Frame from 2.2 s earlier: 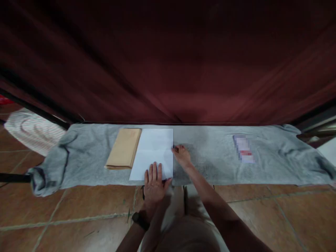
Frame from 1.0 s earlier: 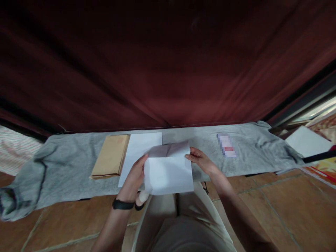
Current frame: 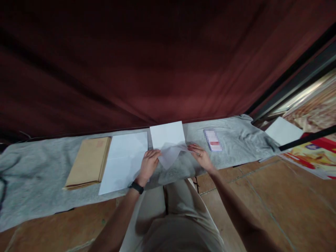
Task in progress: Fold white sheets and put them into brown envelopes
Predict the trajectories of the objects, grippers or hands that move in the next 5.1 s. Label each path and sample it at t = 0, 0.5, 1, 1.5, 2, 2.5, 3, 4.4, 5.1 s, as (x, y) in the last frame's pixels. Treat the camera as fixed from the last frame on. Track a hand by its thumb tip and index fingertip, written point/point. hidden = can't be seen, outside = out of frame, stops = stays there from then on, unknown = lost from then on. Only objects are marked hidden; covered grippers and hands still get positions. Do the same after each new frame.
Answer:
white paper sheet: (169, 142) (170, 147) (170, 149) (171, 151) (171, 151) (172, 152) (172, 148) (171, 147) (170, 145)
left hand: (156, 159)/(164, 155) (155, 170)/(168, 159) (152, 171)/(167, 162) (161, 169)/(171, 160) (172, 181)/(174, 167) (159, 176)/(166, 171) (159, 162)/(158, 165) (161, 153)/(160, 156) (160, 148)/(157, 152)
right hand: (192, 153)/(188, 150) (192, 166)/(185, 160) (190, 169)/(183, 164) (189, 172)/(181, 169) (190, 172)/(183, 169) (191, 172)/(185, 169) (190, 160)/(189, 162) (185, 149)/(187, 155) (185, 145)/(186, 149)

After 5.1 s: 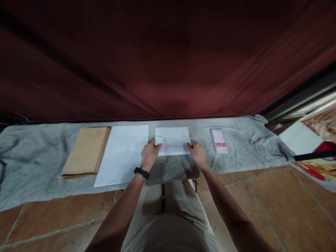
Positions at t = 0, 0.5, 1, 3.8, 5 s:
white paper sheet: (172, 142) (175, 139) (181, 145) (177, 157) (178, 149)
white paper sheet: hidden hidden (121, 144) (132, 155) (125, 154)
left hand: (161, 144)/(157, 148) (163, 148)/(161, 145) (155, 141)/(153, 141) (135, 173)/(131, 159) (165, 166)/(167, 165)
right hand: (188, 144)/(189, 147) (193, 136)/(195, 144) (196, 123)/(196, 130) (181, 179)/(182, 163) (198, 165)/(194, 163)

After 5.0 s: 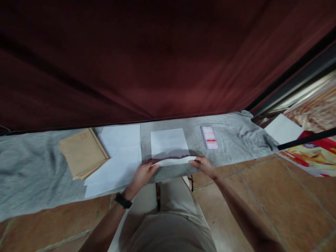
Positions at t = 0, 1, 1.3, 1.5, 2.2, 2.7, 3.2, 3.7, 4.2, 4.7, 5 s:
white paper sheet: (170, 148) (168, 142) stops
left hand: (158, 166)/(160, 165) (155, 144)/(153, 149) (154, 146)/(153, 151) (153, 145)/(154, 149) (153, 144)/(152, 146) (153, 144)/(152, 145) (153, 144)/(152, 145) (153, 144)/(151, 143) (169, 148)/(168, 140) (165, 151)/(161, 141) (164, 151)/(161, 142)
right hand: (190, 162)/(186, 161) (183, 140)/(185, 143) (183, 139)/(185, 142) (184, 138)/(185, 142) (185, 138)/(186, 140) (185, 138)/(187, 139) (184, 139)/(185, 136) (170, 147)/(170, 139) (172, 148)/(170, 140) (179, 146)/(181, 138) (170, 143)/(169, 136)

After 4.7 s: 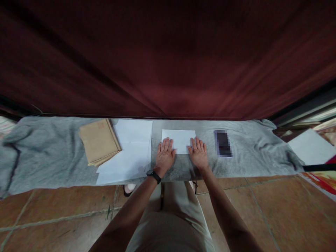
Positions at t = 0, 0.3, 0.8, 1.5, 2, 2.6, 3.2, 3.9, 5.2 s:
white paper sheet: (178, 141) (179, 142) (178, 142) (179, 141) (180, 144) (180, 153) (179, 158) (180, 156) (179, 154)
left hand: (174, 151)/(172, 141) (174, 151)/(171, 141) (179, 145)/(176, 137) (171, 146)/(168, 138) (170, 149)/(169, 140) (169, 171)/(174, 162) (164, 178)/(173, 168) (176, 175)/(181, 163) (190, 160)/(192, 152)
right hand: (189, 148)/(192, 140) (180, 144)/(180, 136) (184, 141)/(185, 134) (188, 135)/(187, 129) (190, 136)/(191, 137) (188, 165)/(188, 163) (196, 173)/(191, 166) (192, 177)/(186, 167) (192, 176)/(185, 167)

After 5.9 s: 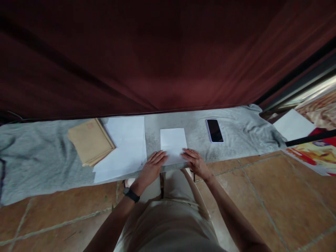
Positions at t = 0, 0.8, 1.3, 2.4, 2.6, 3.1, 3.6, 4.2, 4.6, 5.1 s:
white paper sheet: (174, 146) (174, 141) (173, 139) stops
left hand: (159, 164)/(169, 157) (161, 150)/(162, 151) (161, 143)/(163, 145) (160, 134)/(160, 135) (160, 133)/(160, 135) (161, 133)/(159, 133) (161, 133)/(159, 133) (173, 148)/(171, 140) (175, 151)/(168, 140) (171, 154)/(163, 143)
right hand: (188, 161)/(181, 156) (187, 149)/(185, 152) (185, 142)/(186, 146) (183, 133)/(186, 136) (183, 132)/(186, 135) (183, 131)/(186, 134) (173, 141)/(173, 134) (174, 142)/(172, 134) (176, 146)/(175, 137) (181, 144)/(182, 135)

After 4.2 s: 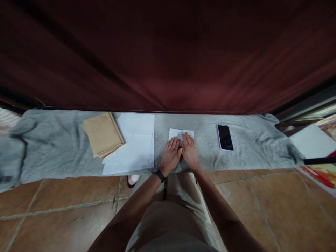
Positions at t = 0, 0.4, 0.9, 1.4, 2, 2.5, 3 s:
left hand: (181, 150)/(179, 141) (183, 153)/(177, 142) (178, 156)/(171, 144) (176, 156)/(171, 144) (178, 156)/(171, 144) (178, 156)/(171, 144) (177, 159)/(172, 147)
right hand: (183, 144)/(181, 136) (184, 149)/(183, 139) (189, 147)/(191, 138) (172, 141)/(170, 134) (186, 142)/(187, 134) (191, 139)/(191, 139) (192, 132)/(193, 136)

